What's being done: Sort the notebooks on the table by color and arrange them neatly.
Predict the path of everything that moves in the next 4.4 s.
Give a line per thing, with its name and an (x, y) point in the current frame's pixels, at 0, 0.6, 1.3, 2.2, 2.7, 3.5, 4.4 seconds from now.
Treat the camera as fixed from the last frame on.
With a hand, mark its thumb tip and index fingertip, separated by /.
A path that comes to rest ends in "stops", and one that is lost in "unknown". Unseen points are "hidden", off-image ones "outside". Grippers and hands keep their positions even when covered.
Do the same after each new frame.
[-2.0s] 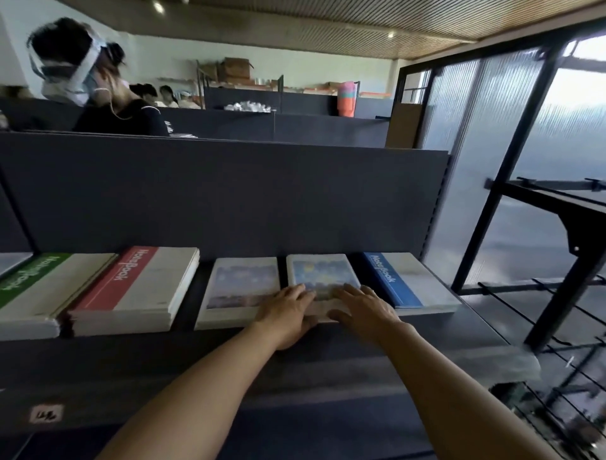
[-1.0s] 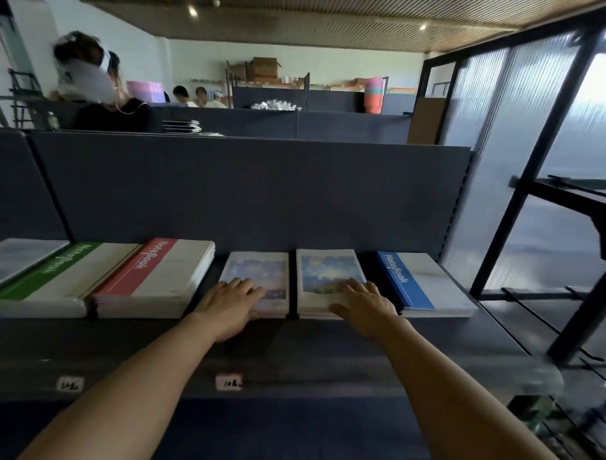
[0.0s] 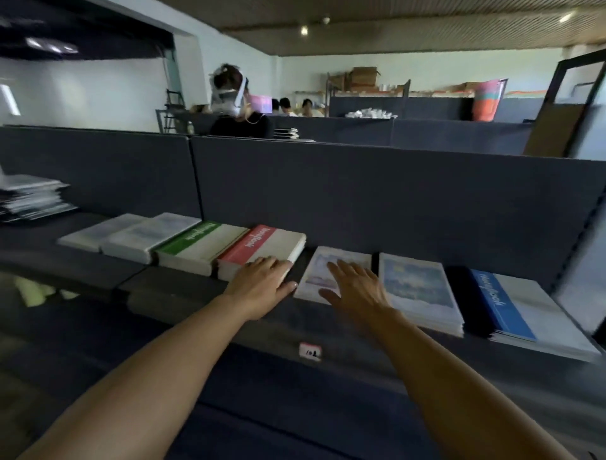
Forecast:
white notebook with sky picture cover: (24, 181) (24, 181) (24, 181) (24, 181) (17, 179) (5, 180) (86, 200)
left hand: (296, 280)/(292, 262) (18, 302)/(22, 287) outside outside outside outside/(0, 186) (62, 207)/(74, 192)
right hand: (319, 286)/(327, 257) (70, 295)/(93, 266) outside/(18, 238) (7, 186)/(27, 182) (13, 189)/(32, 182) (7, 204)/(3, 200) (84, 224)/(98, 206)

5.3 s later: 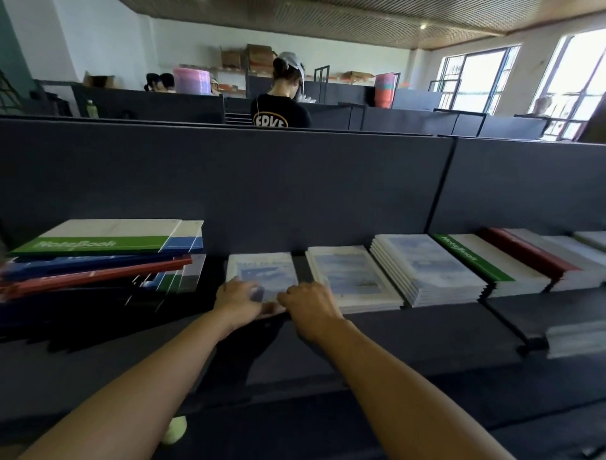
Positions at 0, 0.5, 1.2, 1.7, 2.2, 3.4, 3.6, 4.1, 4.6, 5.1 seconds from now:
green and white notebook: (102, 236) (102, 236) (102, 236) (104, 232) (107, 226) (451, 254) (537, 253) (510, 256) (496, 254) (496, 256)
left hand: (280, 305)/(263, 289) (278, 322)/(271, 296) (204, 262)/(197, 252) (107, 241)/(105, 222) (106, 235)/(104, 215) (403, 270)/(394, 245) (467, 301)/(456, 275) (486, 271)/(472, 247) (463, 261)/(451, 246) (463, 256)/(447, 243)
right hand: (295, 312)/(281, 297) (278, 305)/(289, 301) (245, 247)/(246, 253) (140, 244)/(152, 227) (154, 230)/(139, 216) (503, 289)/(484, 246) (572, 297)/(569, 277) (550, 280)/(535, 270) (492, 278)/(485, 263) (490, 277)/(481, 260)

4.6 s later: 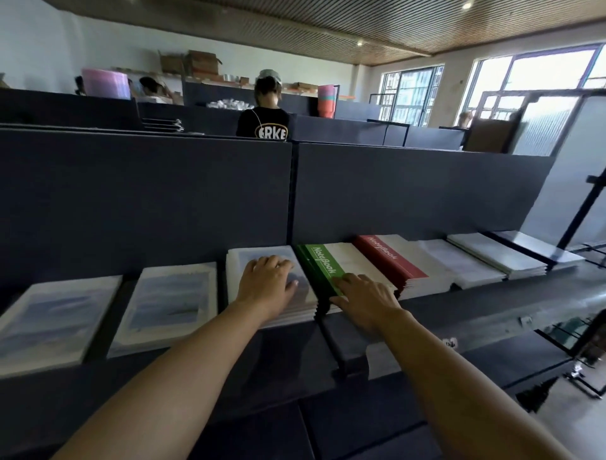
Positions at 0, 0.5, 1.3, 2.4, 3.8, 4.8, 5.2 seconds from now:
blue and white notebook: outside outside outside outside outside (88, 290) (396, 317)
left hand: (298, 276)/(293, 259) (299, 270)/(292, 256) (64, 365)/(45, 342) outside outside (43, 315)/(45, 259) (308, 345)/(304, 294)
right hand: (329, 293)/(330, 275) (327, 292)/(329, 272) (154, 343)/(160, 315) outside outside (128, 316)/(128, 280) (434, 350)/(409, 311)

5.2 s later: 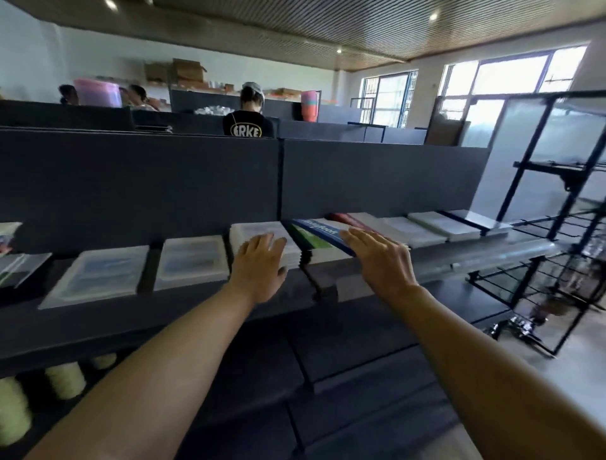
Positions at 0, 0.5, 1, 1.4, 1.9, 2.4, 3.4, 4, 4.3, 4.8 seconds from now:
blue and white notebook: (339, 234) (453, 233) (495, 208) (521, 205) (503, 204) (489, 215) (481, 217) stops
left hand: (289, 265)/(286, 235) (403, 257)/(400, 234) (443, 236)/(438, 220) (471, 231)/(466, 217) (482, 220)/(473, 207) (483, 216)/(475, 211) (486, 229)/(472, 216) (485, 229)/(476, 218) (493, 223)/(477, 214) (460, 228)/(442, 227)
right hand: (362, 254)/(349, 235) (469, 251)/(459, 233) (519, 228)/(505, 212) (533, 220)/(530, 209) (520, 223)/(513, 209) (490, 235)/(479, 220) (493, 233)/(486, 208) (490, 232)/(484, 212) (489, 221)/(481, 207) (460, 227)/(445, 215)

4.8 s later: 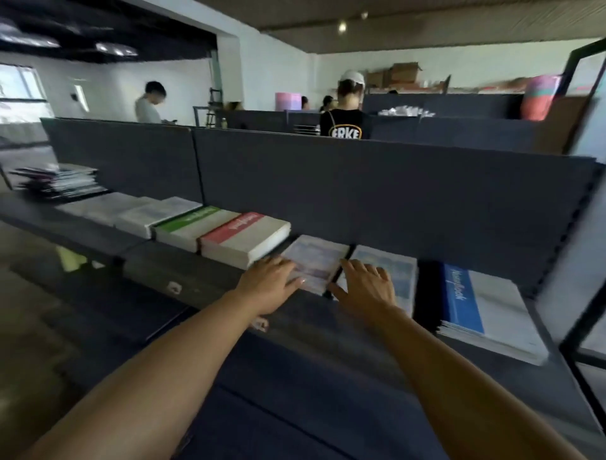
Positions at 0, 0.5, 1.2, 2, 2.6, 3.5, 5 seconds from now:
bunch of blue and white notebooks: (64, 169) (64, 169) (64, 169) (64, 169) (64, 169) (57, 164) (113, 207)
left hand: (308, 276)/(302, 266) (112, 276)/(112, 267) (12, 254)/(11, 248) outside (26, 187)/(30, 176) (44, 172)/(42, 154) (82, 212)/(99, 187)
right hand: (330, 281)/(343, 257) (161, 272)/(183, 256) (39, 244)/(59, 229) (29, 190)/(48, 183) (60, 168)/(73, 166) (66, 173)/(64, 158) (91, 225)/(99, 198)

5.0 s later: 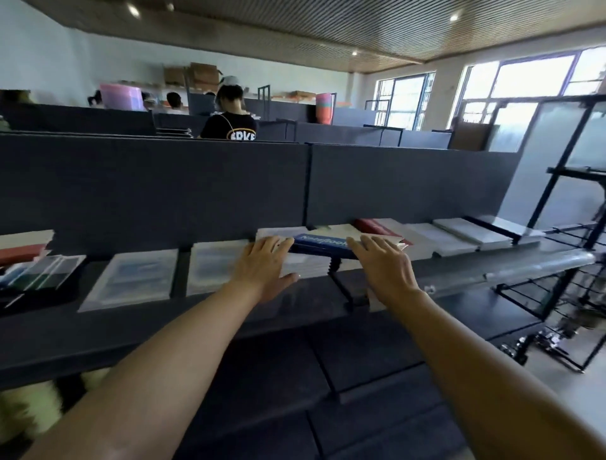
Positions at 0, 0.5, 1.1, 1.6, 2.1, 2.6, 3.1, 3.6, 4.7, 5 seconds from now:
bunch of blue and white notebooks: (336, 246) (464, 259) (492, 222) (506, 217) (523, 227) (531, 217) (564, 216) (542, 215) stops
left hand: (295, 268)/(287, 230) (425, 280)/(416, 243) (469, 231)/(453, 220) (504, 221)/(518, 223) (514, 226)/(514, 225) (516, 221)/(508, 216) (547, 226)/(539, 215) (529, 224)/(512, 218) (512, 214)/(494, 209) (503, 223)/(485, 220)
right hand: (365, 269)/(350, 237) (495, 298)/(482, 266) (519, 249)/(509, 229) (527, 245)/(517, 222) (540, 221)/(536, 223) (541, 225)/(539, 220) (560, 237)/(560, 229) (541, 222)/(539, 220) (520, 218)/(515, 212) (511, 226)/(501, 217)

